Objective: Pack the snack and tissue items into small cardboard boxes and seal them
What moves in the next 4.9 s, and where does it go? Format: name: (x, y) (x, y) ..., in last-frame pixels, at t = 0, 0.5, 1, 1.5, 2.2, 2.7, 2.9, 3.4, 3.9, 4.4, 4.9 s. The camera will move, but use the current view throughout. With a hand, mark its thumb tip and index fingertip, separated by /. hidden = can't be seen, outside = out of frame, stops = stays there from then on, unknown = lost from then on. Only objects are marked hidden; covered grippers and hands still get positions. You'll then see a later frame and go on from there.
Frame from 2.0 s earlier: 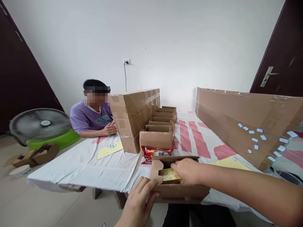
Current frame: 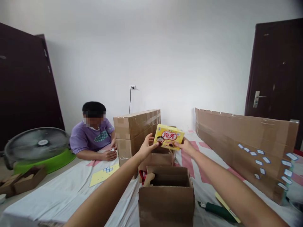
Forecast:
yellow paper sheet: (226, 207) (226, 207) (226, 207) (226, 207) (226, 207) (226, 207) (226, 207) (226, 207) (226, 207) (226, 207) (239, 196)
yellow snack box: (169, 137) outside outside (155, 215) (161, 183) (160, 181) (153, 180) stops
small open cardboard box: (166, 199) (167, 199) (144, 196) (149, 182) (155, 166) (156, 164) (155, 162) stops
red snack packet: (142, 177) (142, 177) (142, 177) (142, 177) (142, 177) (142, 177) (142, 177) (174, 158) stops
left hand: (158, 144)/(153, 136) (147, 226)/(148, 198) (136, 213)/(127, 199) (142, 198)/(133, 192) (150, 179)/(143, 171) (144, 173)/(140, 169) (148, 177)/(138, 170) (154, 180)/(143, 171) (154, 180)/(144, 172) (156, 179)/(146, 170) (157, 179)/(150, 174)
right hand: (173, 144)/(174, 138) outside/(209, 224) outside/(172, 218) (170, 219)/(172, 206) (170, 186)/(174, 179) (168, 189)/(172, 181) (164, 189)/(168, 181) (172, 169)/(173, 166) (170, 168)/(173, 168) (174, 171)/(174, 166) (234, 177)/(234, 178)

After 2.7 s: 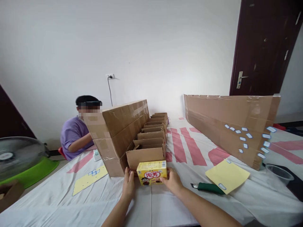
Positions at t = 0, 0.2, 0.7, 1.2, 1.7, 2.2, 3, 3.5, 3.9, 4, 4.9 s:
yellow paper sheet: (228, 175) (228, 175) (228, 175) (228, 175) (228, 175) (225, 174) (224, 175) (224, 175) (220, 175) (216, 174) (212, 170)
yellow snack box: (152, 173) (145, 173) stops
small open cardboard box: (146, 157) (143, 156) (140, 155) stops
red snack packet: (130, 174) (130, 174) (164, 148) stops
small blue-edged white sticker: (241, 151) (241, 151) (241, 151) (241, 151) (241, 151) (241, 151) (241, 151) (241, 151) (241, 151) (241, 151) (224, 154)
left hand: (133, 169)/(130, 165) (138, 173)/(126, 167) (144, 174)/(132, 167) (145, 173)/(133, 168) (146, 172)/(135, 166) (148, 173)/(141, 169) (149, 172)/(141, 168) (148, 171)/(142, 168) (149, 173)/(139, 169) (145, 174)/(131, 170) (208, 191)/(212, 184)
right hand: (161, 178)/(164, 170) (156, 180)/(160, 171) (164, 159)/(164, 156) (161, 158)/(164, 158) (166, 160)/(165, 156) (221, 155)/(221, 155) (225, 160)/(227, 159) (228, 159)/(229, 158) (216, 169)/(217, 165) (212, 170)/(212, 165) (233, 150)/(232, 150)

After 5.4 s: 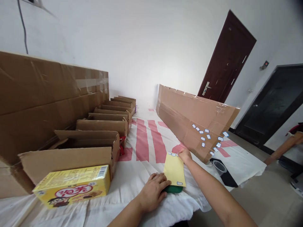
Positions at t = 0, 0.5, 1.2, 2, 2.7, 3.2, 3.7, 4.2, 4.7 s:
small blue-edged white sticker: (203, 144) (203, 144) (200, 145) (181, 157) hidden hidden hidden hidden hidden
small blue-edged white sticker: (201, 132) (201, 132) (201, 132) (201, 132) (199, 131) (197, 130) (183, 142) (168, 156) (168, 156)
right hand: (177, 153)/(178, 153) (177, 153)/(179, 152) (202, 147)/(199, 147) (183, 161)/(182, 161) (200, 132)/(199, 132) (196, 134)/(195, 134) unknown

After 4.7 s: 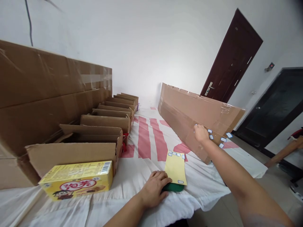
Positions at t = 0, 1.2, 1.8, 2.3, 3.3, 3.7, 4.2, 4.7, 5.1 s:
small blue-edged white sticker: (196, 127) (174, 156) (174, 156) hidden hidden hidden hidden hidden hidden
small blue-edged white sticker: hidden (197, 125) (182, 138) (169, 153) (169, 158) stops
small blue-edged white sticker: (210, 131) (210, 131) (210, 131) (210, 131) (201, 144) (198, 149) (189, 153) (186, 151) (178, 155)
right hand: (194, 132)/(192, 132) (195, 126)/(193, 125) (183, 137)/(182, 136) (168, 154)/(169, 151) (209, 129)/(207, 128) (210, 131)/(209, 130) (189, 151)/(190, 150) (188, 151)/(186, 151) (180, 161)/(178, 161)

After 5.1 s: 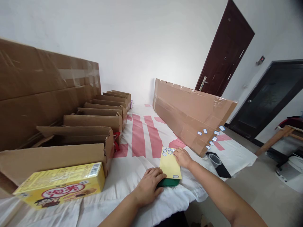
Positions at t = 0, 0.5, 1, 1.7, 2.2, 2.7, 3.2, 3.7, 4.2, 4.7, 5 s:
small blue-edged white sticker: (199, 133) (198, 132) (197, 131) (169, 154) hidden hidden hidden hidden hidden hidden hidden
small blue-edged white sticker: (205, 131) (205, 131) (205, 131) (205, 131) (205, 131) (202, 130) (184, 147) (172, 154) hidden hidden hidden
small blue-edged white sticker: (222, 128) (222, 128) (222, 128) (222, 128) (222, 128) (222, 128) (222, 128) (222, 128) (222, 128) (220, 129) (192, 144)
right hand: (175, 156)/(173, 157) (197, 134)/(196, 132) (196, 135)/(195, 133) (167, 153)/(169, 152) (187, 138)/(184, 138) (201, 130)/(199, 131) (184, 144)/(184, 143) (170, 154)/(171, 154) (184, 148)/(183, 147) (222, 128)/(222, 131) (194, 143)/(194, 146)

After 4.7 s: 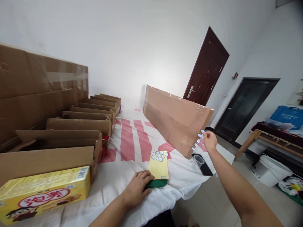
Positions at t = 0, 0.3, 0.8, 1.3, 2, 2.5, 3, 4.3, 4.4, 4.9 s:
small blue-edged white sticker: (203, 132) (180, 146) (166, 157) hidden hidden hidden hidden hidden hidden hidden
small blue-edged white sticker: hidden (198, 141) (198, 141) (198, 141) (198, 141) (198, 141) (170, 154) hidden hidden hidden
small blue-edged white sticker: hidden hidden (196, 145) (196, 145) (196, 145) (196, 145) (196, 145) (196, 145) (197, 145) (169, 154)
right hand: (204, 132)/(205, 134) (182, 146)/(182, 148) (165, 159)/(167, 160) (184, 153)/(185, 154) (196, 144)/(196, 146) (197, 141)/(199, 144) (170, 151)/(173, 155) (196, 144)/(198, 147) (196, 144)/(198, 147) (168, 155)/(171, 159)

